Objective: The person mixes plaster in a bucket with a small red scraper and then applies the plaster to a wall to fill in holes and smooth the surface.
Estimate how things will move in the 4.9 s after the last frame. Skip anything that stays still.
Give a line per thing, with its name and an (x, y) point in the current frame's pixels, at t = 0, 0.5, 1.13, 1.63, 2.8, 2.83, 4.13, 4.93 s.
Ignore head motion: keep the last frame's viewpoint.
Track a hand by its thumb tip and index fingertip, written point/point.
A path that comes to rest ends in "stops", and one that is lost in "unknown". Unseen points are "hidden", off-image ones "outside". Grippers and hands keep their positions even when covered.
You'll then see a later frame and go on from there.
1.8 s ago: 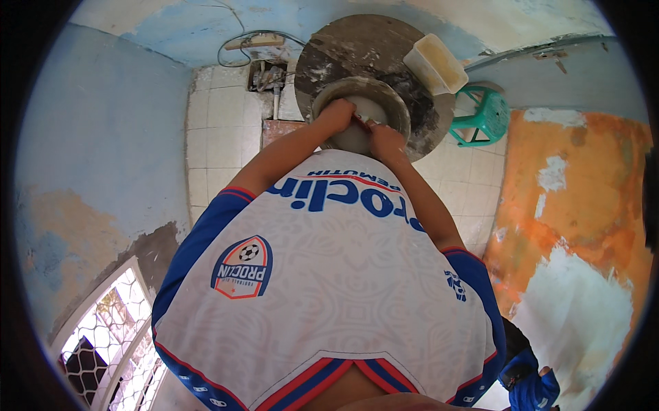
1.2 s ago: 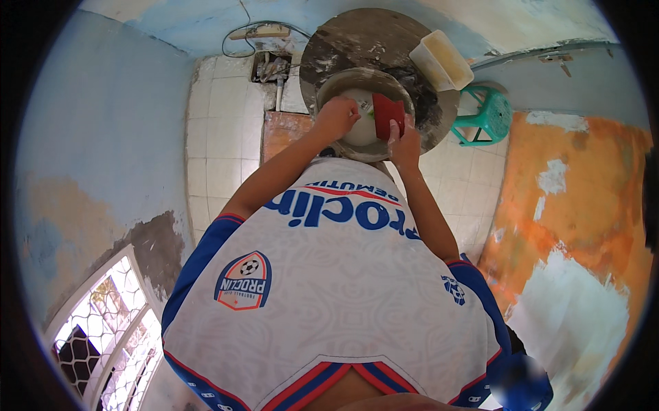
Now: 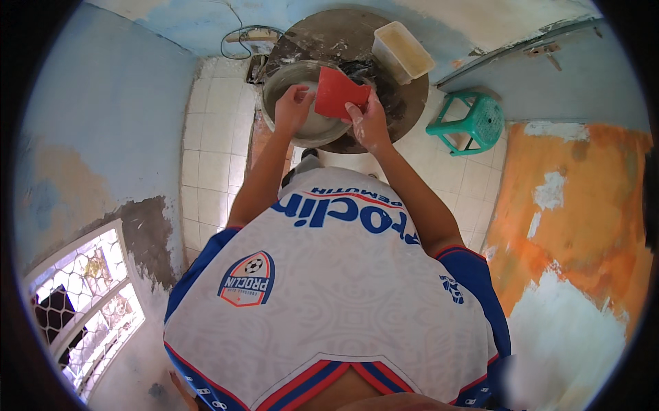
red plastic scraper: (341, 95) (393, 95) (433, 55) (412, 50) (420, 44) (420, 44) outside (461, 42)
white rectangular plaster tub: (403, 52) (403, 52) (403, 52) (403, 52) (404, 55) (404, 56) (404, 27) (346, 71)
left hand: (313, 95)/(306, 92) (338, 111)/(332, 106) (402, 90)/(392, 81) (378, 72)/(375, 74) (389, 68)/(372, 78) (389, 68)/(372, 80) (374, 47)/(380, 32) (297, 104)/(312, 77)
right hand: (348, 105)/(353, 92) (407, 102)/(407, 92) (439, 60)/(441, 54) (421, 48)/(419, 46) (427, 49)/(420, 49) (427, 49)/(420, 49) (502, 2)/outside (492, 67)/(495, 43)

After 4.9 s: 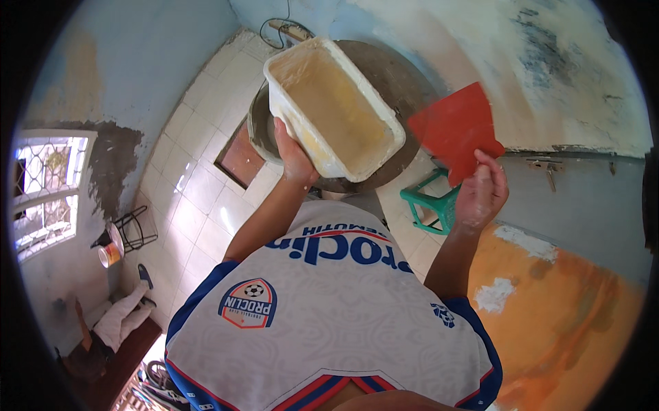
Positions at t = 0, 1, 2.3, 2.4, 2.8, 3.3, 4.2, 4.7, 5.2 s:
red plastic scraper: (457, 130) (447, 151) (451, 175) (453, 177) (442, 175) (446, 165) (480, 158) (539, 214) (558, 246)
white rectangular plaster tub: (333, 110) (332, 124) (351, 125) (350, 126) (345, 125) (348, 122) (397, 168) (463, 203) (506, 227)
left hand: (275, 119)/(304, 100) (279, 118)/(308, 106) (293, 127)/(310, 107) (292, 131)/(301, 103) (284, 125)/(307, 108) (292, 122)/(317, 108) (354, 150)/(360, 131) (425, 181)/(430, 165) (476, 206)/(483, 198)
right hand: (475, 168)/(492, 145) (473, 203)/(464, 181) (448, 199)/(453, 186) (452, 203)/(456, 187) (436, 194)/(440, 185) (439, 187)/(444, 174) (476, 172)/(475, 163) (535, 232)/(540, 221) (555, 258)/(562, 254)

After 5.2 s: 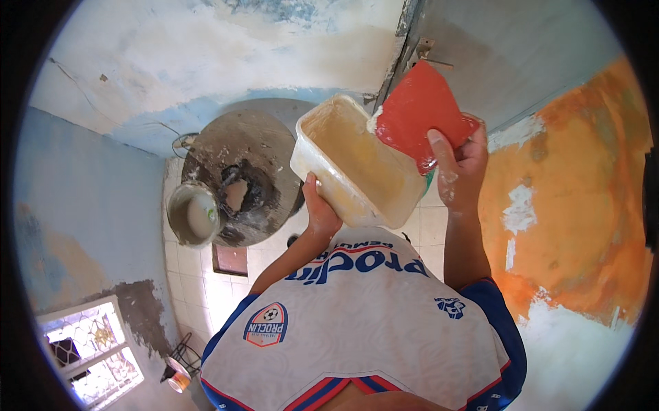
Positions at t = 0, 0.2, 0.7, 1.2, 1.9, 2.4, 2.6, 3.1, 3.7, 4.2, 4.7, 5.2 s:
red plastic scraper: (424, 116) (448, 137) (466, 136) (468, 130) (455, 115) (469, 118) (466, 127) (456, 139) (473, 144) (469, 144) (454, 122) (444, 108)
white rectangular plaster tub: (357, 162) (364, 158) (373, 138) (396, 153) (399, 156) (397, 148) (399, 148) (389, 149) (386, 146) (394, 139) (402, 133) (409, 146)
left hand: (308, 174)/(330, 157) (318, 174)/(332, 156) (323, 158)/(332, 136) (365, 165)/(351, 144) (363, 159)/(360, 139) (353, 153)/(370, 138) (359, 150)/(376, 136) (348, 152)/(368, 138) (342, 150)/(359, 136) (352, 129)/(376, 123) (352, 120)/(378, 115) (352, 131)/(382, 122)
right hand: (434, 133)/(450, 118) (457, 157)/(476, 141) (471, 148)/(487, 143) (472, 141)/(485, 142) (469, 131)/(473, 122) (483, 132)/(496, 115) (475, 141)/(482, 124) (482, 161)/(472, 135) (496, 163)/(484, 162) (490, 158)/(487, 159) (476, 143)/(461, 134) (465, 138)/(450, 120)

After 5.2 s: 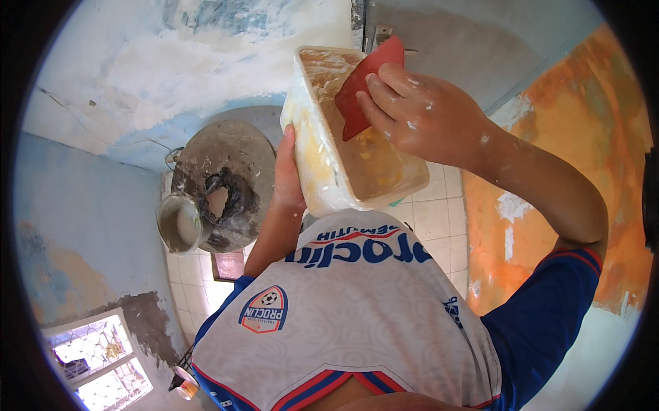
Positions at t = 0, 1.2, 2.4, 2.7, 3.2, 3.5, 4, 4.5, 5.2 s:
red plastic scraper: (367, 86) (301, 70) (232, 2) (224, 15) (216, 15) (230, 2) (214, 34) outside (220, 2)
white rectangular plaster tub: (350, 134) (299, 134) (196, 162) (206, 155) (200, 156) (201, 158) (204, 159) (199, 158) (199, 164)
left hand: (285, 127)/(321, 114) (255, 146)/(289, 129) (182, 182)/(189, 162) (190, 174)/(199, 154) (186, 175)/(194, 155) (185, 178)/(195, 159) (184, 178)/(197, 160) (180, 178)/(192, 160) (181, 186)/(193, 166)
right hand: (399, 114)/(373, 97) (351, 86)/(313, 73) (237, 2)/outside (230, 13)/(236, 9) (221, 23)/(224, 16) (232, 14)/(234, 7) (223, 36)/(225, 31) outside (226, 4)/outside

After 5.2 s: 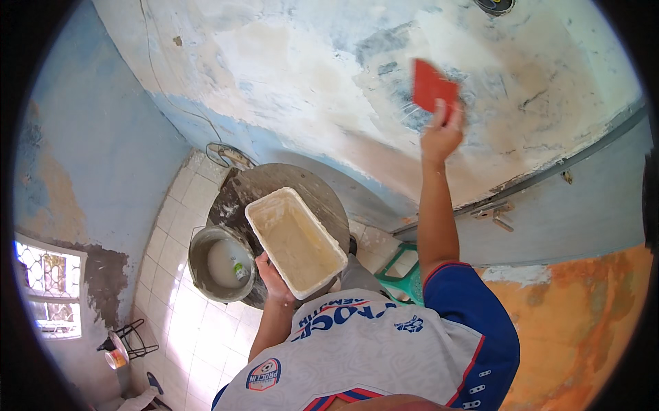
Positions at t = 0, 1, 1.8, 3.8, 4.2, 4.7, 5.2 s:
red plastic scraper: (433, 88) (392, 97) (454, 88) (427, 130) (417, 132) (422, 122) (487, 112)
white rectangular plaster tub: (295, 241) (296, 239) (293, 240) (331, 223) (349, 223) (348, 215) (349, 217)
left hand: (263, 252)/(285, 236) (264, 250)/(289, 236) (261, 252)/(283, 234) (303, 238)/(323, 221) (319, 234)/(340, 218) (318, 230)/(341, 214) (319, 226)/(340, 210)
right hand: (442, 101)/(446, 100) (403, 108)/(411, 103) (459, 102)/(463, 101) (448, 139)/(450, 139) (444, 141)/(448, 141) (435, 137)/(437, 137) (483, 128)/(481, 130)

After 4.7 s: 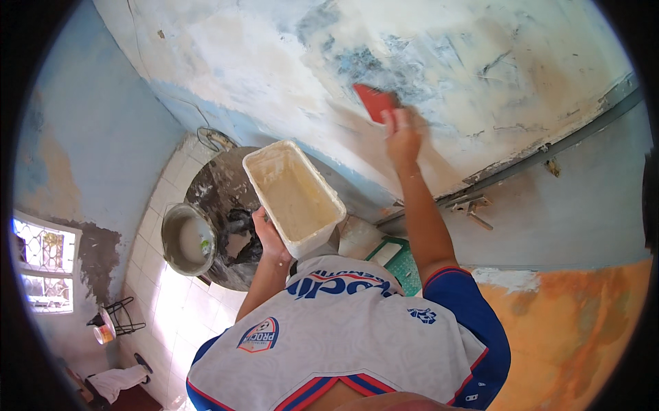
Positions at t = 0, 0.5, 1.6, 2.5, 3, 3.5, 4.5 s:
red plastic scraper: (376, 102) (446, 88) (354, 94) (406, 87) (458, 105) (375, 104) (432, 76)
white rectangular plaster tub: (293, 197) (296, 199) (290, 189) (280, 186) (283, 195) (281, 195) (282, 206)
left hand: (261, 210)/(287, 196) (264, 206)/(288, 192) (259, 198)/(282, 185) (251, 194)/(273, 181) (254, 204)/(277, 190) (255, 208)/(277, 193) (252, 216)/(277, 201)
right hand: (389, 118)/(394, 118) (439, 105)/(440, 108) (375, 108)/(381, 105) (412, 104)/(416, 103) (439, 123)/(440, 121) (396, 119)/(401, 118) (436, 100)/(441, 102)

